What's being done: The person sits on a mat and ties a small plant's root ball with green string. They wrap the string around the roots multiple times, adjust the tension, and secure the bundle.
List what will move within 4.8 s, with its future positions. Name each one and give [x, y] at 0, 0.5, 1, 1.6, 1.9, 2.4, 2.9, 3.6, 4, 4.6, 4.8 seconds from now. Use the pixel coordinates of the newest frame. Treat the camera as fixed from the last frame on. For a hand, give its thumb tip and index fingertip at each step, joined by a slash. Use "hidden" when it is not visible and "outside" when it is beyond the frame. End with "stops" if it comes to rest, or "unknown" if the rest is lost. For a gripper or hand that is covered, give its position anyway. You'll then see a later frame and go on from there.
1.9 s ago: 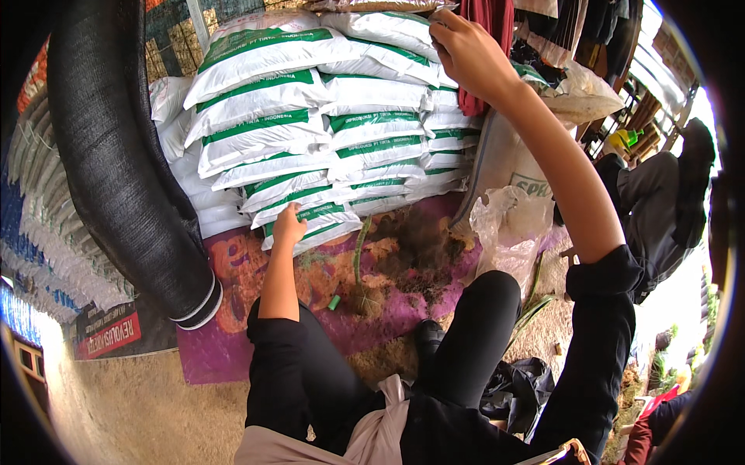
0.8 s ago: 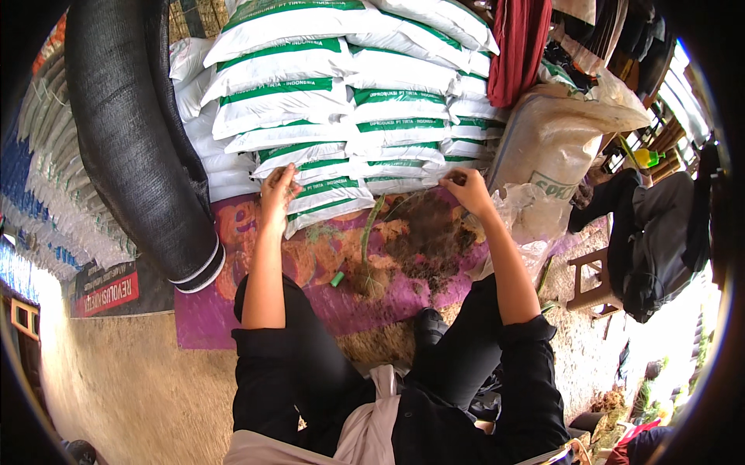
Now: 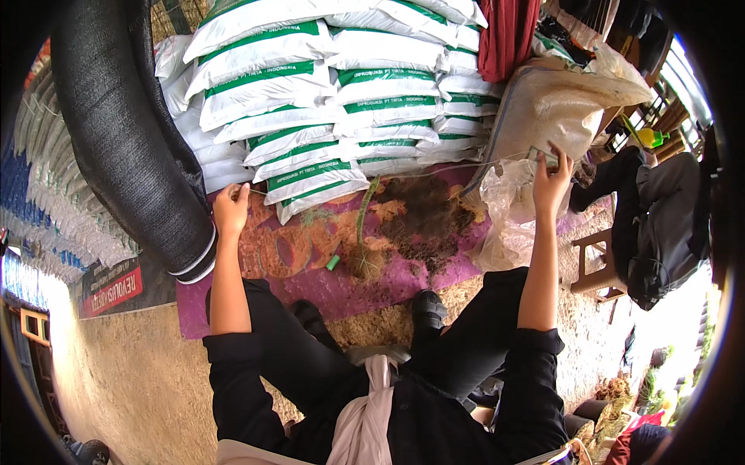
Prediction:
thin green string: [396, 176] [412, 175] [411, 202] [390, 210] [389, 209] [398, 191] [399, 201] [401, 216] [418, 210] [423, 202] [432, 202]
left hand: [249, 185]/[244, 191] [354, 169]/[350, 176] [337, 169]/[335, 179] [386, 210]/[383, 194] [382, 208]/[383, 207] [342, 201]/[338, 200] [399, 231]/[395, 224] [362, 231]/[346, 226] [368, 261]/[344, 260] [370, 265]/[343, 262] [376, 270]/[347, 262]
right hand: [542, 153]/[551, 145] [478, 146]/[481, 131] [436, 166]/[439, 169] [397, 206]/[395, 205] [399, 199]/[399, 198] [435, 187]/[437, 183] [401, 203]/[397, 189] [422, 205]/[423, 201] [439, 207]/[442, 204] [447, 206]/[449, 201] [450, 206]/[451, 202]

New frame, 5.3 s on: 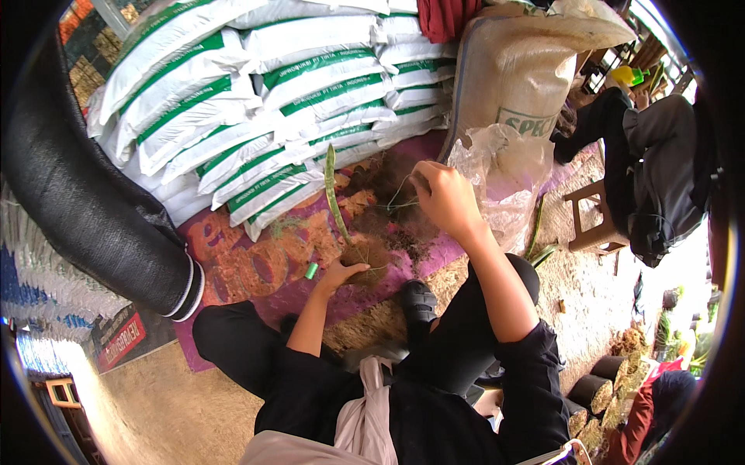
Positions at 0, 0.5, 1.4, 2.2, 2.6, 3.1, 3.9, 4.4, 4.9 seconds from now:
small plant with brown fiber root ball: [363, 258] [296, 223] [230, 221] [235, 231] [225, 232] [229, 232] [238, 239] [238, 229] [220, 215]
thin green string: [397, 200] [333, 198] [257, 219] [261, 227] [260, 223] [266, 224] [280, 222] [306, 200] [265, 198]
left hand: [368, 266]/[351, 253] [281, 216]/[301, 201] [252, 212]/[275, 197] [255, 217]/[273, 199] [273, 229]/[272, 206] [283, 231]/[275, 205] [285, 242]/[279, 210] [284, 232]/[277, 205] [257, 214]/[256, 201]
right hand: [419, 179]/[422, 175] [404, 166]/[410, 164] [291, 250]/[286, 244] [319, 282]/[323, 275] [271, 231]/[274, 220] [271, 225]/[275, 213] [260, 156]/[262, 149] [317, 177]/[308, 169] [290, 228]/[288, 225]

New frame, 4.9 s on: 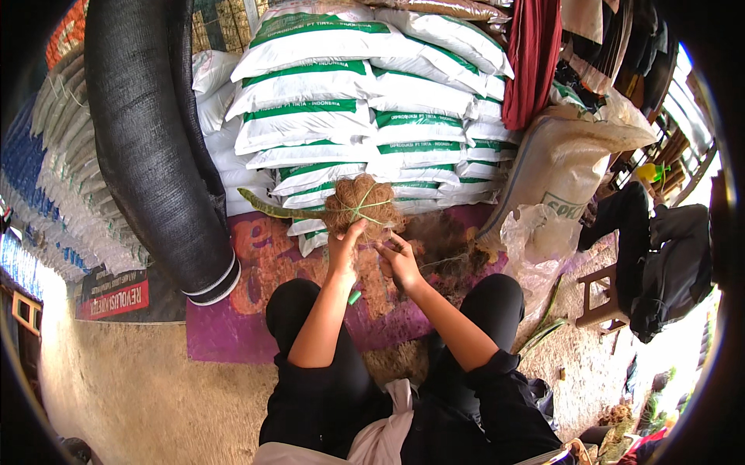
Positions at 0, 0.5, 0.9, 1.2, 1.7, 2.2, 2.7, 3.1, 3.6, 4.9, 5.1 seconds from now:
small plant with brown fiber root ball: [360, 206] [362, 206] [362, 207] [363, 207] [365, 209] [375, 221] [377, 220] [377, 225] [387, 231] [363, 215] [354, 216]
thin green string: [363, 213] [361, 213] [365, 213] [366, 212] [371, 215] [385, 228] [391, 226] [394, 234] [392, 239] [364, 221] [359, 219]
left hand: [362, 222]/[357, 212] [360, 219]/[361, 215] [365, 221]/[360, 214] [369, 221]/[363, 215] [373, 223]/[367, 216] [388, 240]/[379, 225] [391, 238]/[380, 221] [389, 243]/[381, 225] [393, 250]/[380, 226] [364, 230]/[359, 221] [359, 230]/[353, 220]
right hand: [377, 245]/[377, 241] [381, 251]/[379, 251] [384, 257]/[385, 257] [388, 264]/[387, 260] [388, 276]/[387, 272] [408, 262]/[387, 249] [414, 226]/[400, 216] [403, 225]/[393, 216] [398, 198]/[388, 190] [381, 259]/[379, 259] [382, 276]/[380, 276]

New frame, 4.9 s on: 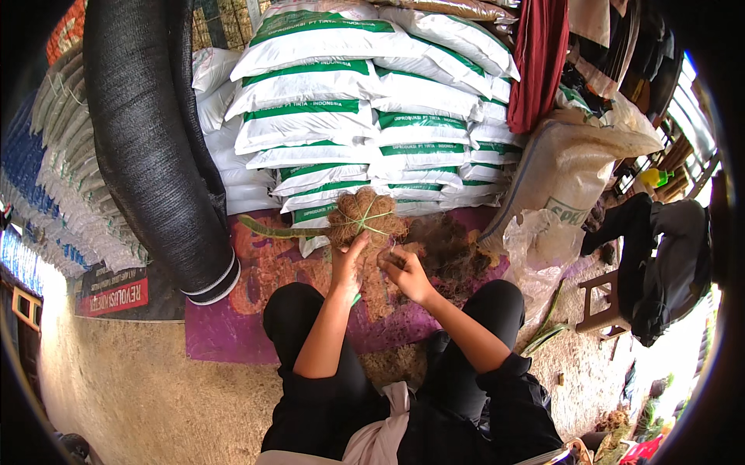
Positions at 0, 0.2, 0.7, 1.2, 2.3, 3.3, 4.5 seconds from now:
small plant with brown fiber root ball: [363, 219] [354, 219] [359, 225] [376, 237] [357, 217] [349, 219] [381, 233]
thin green string: [364, 224] [358, 223] [370, 233] [388, 252] [358, 221] [353, 220] [396, 242]
left hand: [364, 234]/[359, 224] [358, 234]/[353, 223] [368, 244]/[353, 222] [390, 263]/[374, 227] [348, 232]/[347, 226] [355, 233]/[352, 224] [385, 249]/[372, 226]
right hand: [381, 263]/[379, 264] [381, 281]/[379, 281] [398, 277]/[390, 273] [410, 199]/[402, 192] [387, 271]/[382, 266] [384, 304]/[377, 299] [413, 237]/[407, 235]

